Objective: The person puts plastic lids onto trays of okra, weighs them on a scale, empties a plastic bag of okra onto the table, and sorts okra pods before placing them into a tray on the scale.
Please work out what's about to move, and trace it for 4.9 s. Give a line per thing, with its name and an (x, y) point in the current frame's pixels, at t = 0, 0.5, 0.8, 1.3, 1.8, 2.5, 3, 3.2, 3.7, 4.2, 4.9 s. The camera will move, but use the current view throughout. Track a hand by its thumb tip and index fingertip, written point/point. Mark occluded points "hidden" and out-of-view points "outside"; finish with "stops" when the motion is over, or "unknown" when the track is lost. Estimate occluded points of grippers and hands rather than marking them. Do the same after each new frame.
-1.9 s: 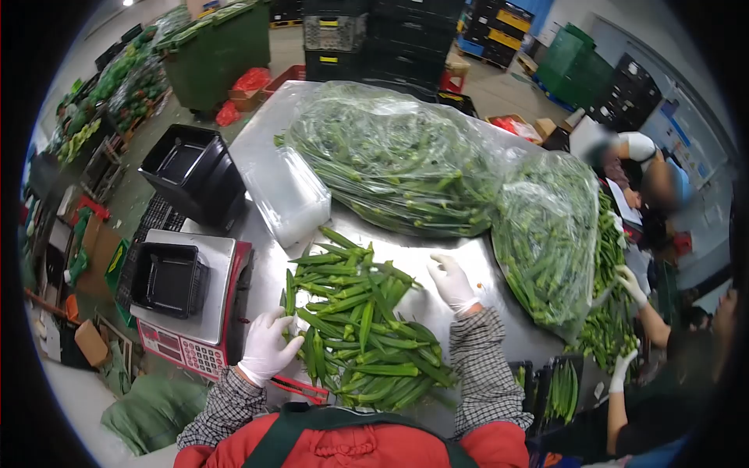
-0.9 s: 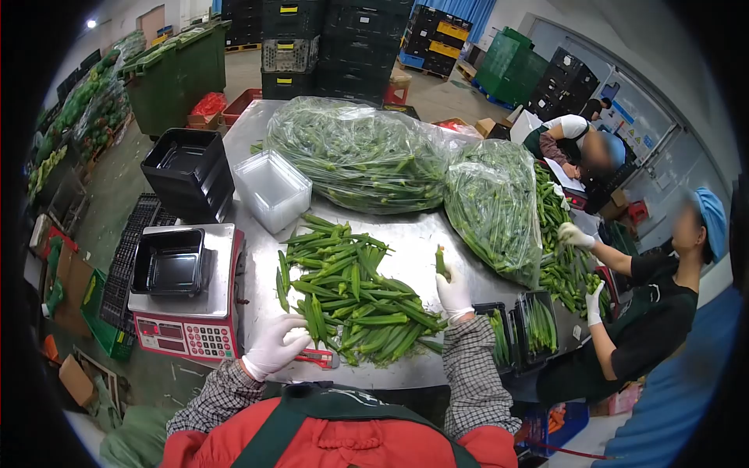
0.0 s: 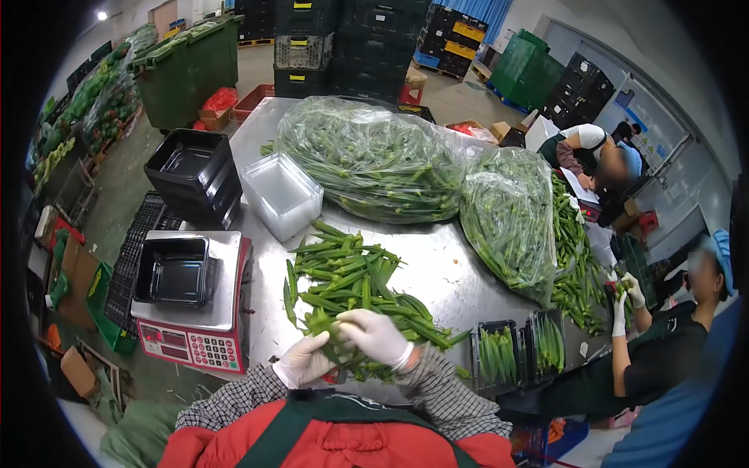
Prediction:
bunch of okra pods: (328, 332) (323, 337) (305, 339) (299, 338) (259, 347) (256, 351) (261, 354) (242, 343) (185, 272) (179, 278) (179, 278)
left hand: (325, 333)/(341, 328) (309, 319)/(334, 322) (302, 335)/(316, 326) (296, 337)/(311, 328) (258, 346)/(268, 335) (250, 352)/(265, 338) (252, 348)/(274, 339) (231, 344)/(248, 327) (175, 286)/(178, 248) (267, 343)/(273, 330) (313, 347)/(319, 340)
right hand: (353, 315)/(352, 307) (349, 304)/(340, 291) (363, 309)/(360, 291) (314, 368)/(310, 352) (328, 332)/(336, 315) (310, 326)/(315, 309) (276, 357)/(253, 331) (268, 347)/(248, 322) (331, 318)/(334, 313) (339, 334)/(339, 328) (329, 369)/(325, 359)

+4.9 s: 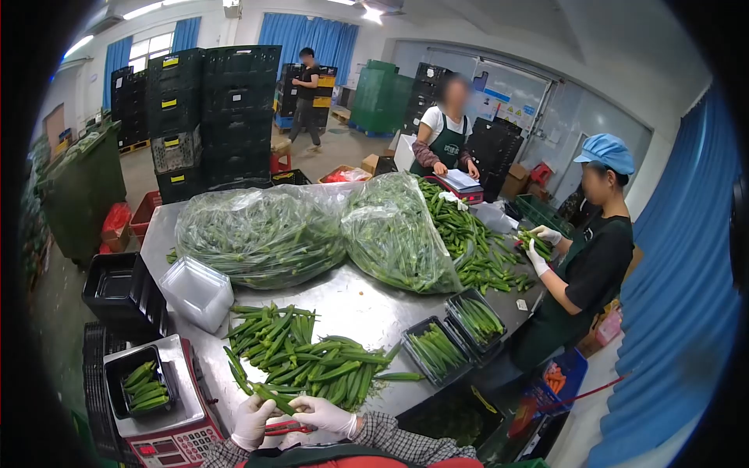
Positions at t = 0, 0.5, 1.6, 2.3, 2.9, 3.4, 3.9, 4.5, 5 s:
pile of loose okra: (302, 355) (302, 355) (302, 355) (302, 355) (296, 353) (292, 354) (288, 348) stops
single okra pod: (276, 400) (336, 354) (350, 364) (441, 406) hidden hidden hidden hidden hidden
left hand: (272, 401)/(275, 395) (280, 433)/(277, 424) (289, 440)/(278, 434) (319, 430)/(313, 419) (325, 415)/(324, 398) (314, 415)/(307, 396) (308, 412)/(300, 395) (307, 405)/(302, 390) (287, 392)/(293, 388)
right hand: (293, 414)/(287, 408) (343, 376)/(339, 368) (358, 384)/(354, 379) (451, 416)/(453, 410) (332, 401)/(342, 371) (394, 376)/(395, 369) (377, 349)/(388, 340) (339, 356)/(336, 349) (339, 366)/(345, 353)

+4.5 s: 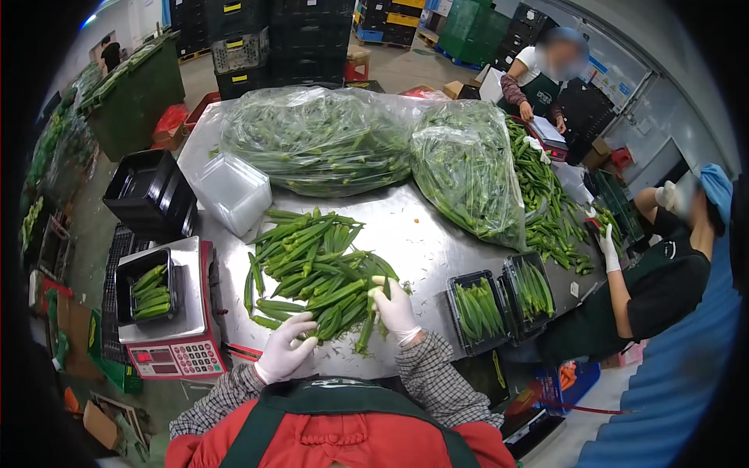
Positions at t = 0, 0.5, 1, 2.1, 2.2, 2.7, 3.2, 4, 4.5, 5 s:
bunch of okra pods: hidden (287, 326) (292, 330) (267, 341) (262, 343) (237, 333) (131, 300) (144, 293) stops
single okra pod: hidden hidden hidden hidden hidden hidden hidden (245, 273) (202, 305) hidden
left hand: (316, 343)/(315, 324) (297, 323)/(306, 318) (297, 326)/(309, 323) (269, 339)/(277, 331) (263, 339)/(270, 332) (242, 339)/(252, 322) (137, 346)/(146, 326) (189, 336)/(204, 330) (196, 324)/(205, 311) (217, 342)/(232, 337)
right hand: (370, 293)/(370, 282) (368, 302)/(379, 287) (377, 323)/(388, 307) (290, 334)/(289, 324) (318, 293)/(320, 282) (238, 359)/(232, 313) (142, 309)/(126, 274) (248, 278)/(250, 275) (206, 315)/(205, 308) (400, 378)/(416, 369)

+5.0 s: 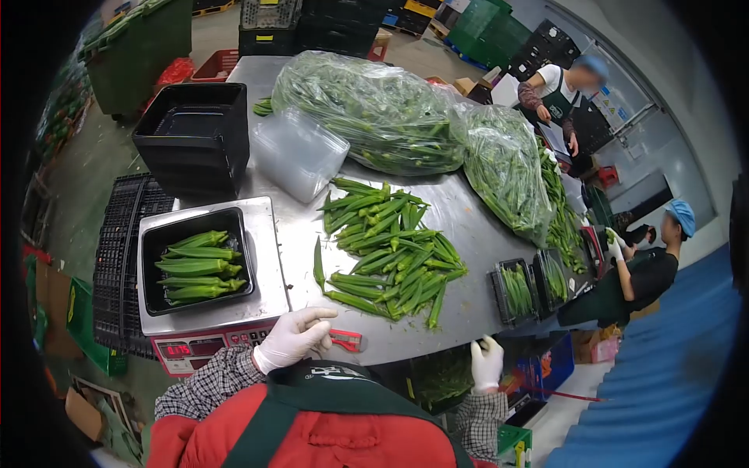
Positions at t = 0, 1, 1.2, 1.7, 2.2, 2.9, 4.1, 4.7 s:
bunch of okra pods: (358, 290) (358, 261) (362, 280) (373, 289) (315, 300) (203, 271) (188, 266) (212, 260)
single curved okra pod: hidden hidden hidden (390, 277) (369, 270) (342, 340) (344, 286) (340, 286)
left hand: (326, 325)/(335, 317) (305, 329)/(316, 318) (315, 312)/(320, 293) (311, 285)/(318, 276) (327, 305)/(330, 299) (228, 286)/(236, 259) (173, 280)/(162, 248) (187, 257)/(186, 236)
right hand: (472, 346)/(484, 338) (356, 279)/(357, 254) (364, 278)/(349, 259) (370, 286)/(362, 267) (352, 282)/(350, 266) (320, 327)/(307, 303) (340, 297)/(334, 282) (345, 295)/(345, 287)

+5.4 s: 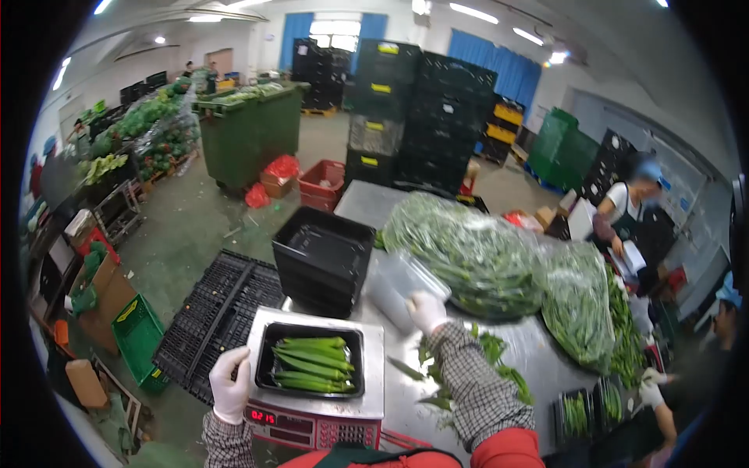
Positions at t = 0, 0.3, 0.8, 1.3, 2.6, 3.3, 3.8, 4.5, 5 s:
black plastic tray: (310, 360) (310, 360) (310, 360) (310, 360) (310, 363) (317, 363) (321, 366) (330, 375) (524, 409)
clear plastic lid: (410, 287) (410, 287) (409, 280) (293, 306) (311, 360) (317, 360) (321, 363) (328, 372) (524, 408)
bunch of okra pods: (312, 362) (312, 362) (312, 362) (312, 362) (312, 362) (312, 362) (312, 362) (323, 371) (521, 410)
left hand: (246, 363)/(246, 353) (242, 363)/(242, 355) (245, 356)/(245, 348) (248, 340)/(242, 315) (260, 323)/(265, 332) (303, 356)/(289, 323) (310, 359)/(300, 329) (287, 350)/(288, 343) (473, 379)/(471, 362)
right hand: (408, 302)/(411, 301) (409, 304)/(411, 306) (438, 266)/(443, 268) (344, 310)/(343, 304) (337, 331)/(335, 322) (358, 316)/(350, 326) (361, 324)/(358, 332) (383, 401)/(377, 393) (555, 433)/(548, 423)

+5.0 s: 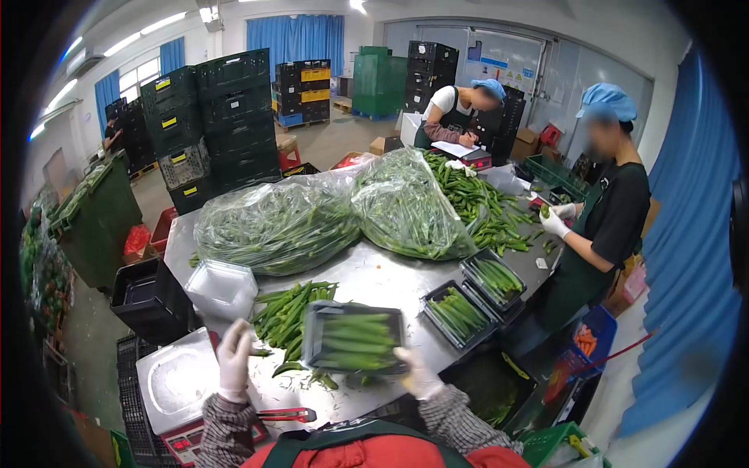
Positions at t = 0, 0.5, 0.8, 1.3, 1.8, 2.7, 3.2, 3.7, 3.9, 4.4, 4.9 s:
black plastic tray: (353, 339) (461, 307) stops
clear plastic lid: (353, 338) (461, 305) stops
black plastic tray: (138, 284) (140, 285) (139, 287) (170, 369) (176, 374) stops
bunch of okra pods: (356, 340) (462, 308) stops
bunch of okra pods: hidden hidden hidden hidden hidden (304, 360) (291, 366) (324, 355) (311, 375) (292, 381) (287, 391)
left hand: (243, 337)/(240, 322) (165, 285)/(157, 287) (159, 289)/(152, 289) (195, 384)/(186, 382) (310, 380)/(299, 363) (308, 348)/(312, 344) (290, 353)/(297, 351) (329, 360)/(328, 345) (312, 367)/(315, 357) (279, 370)/(291, 361) (278, 378)/(289, 374)
right hand: (396, 351)/(386, 342) (481, 324)/(478, 327) (491, 336)/(493, 331) (375, 344)/(374, 339) (353, 326)/(355, 319) (375, 303)/(372, 297) (365, 318)/(362, 308) (340, 349)/(332, 344) (317, 343)/(311, 341) (344, 326)/(338, 320) (319, 362)/(307, 354)

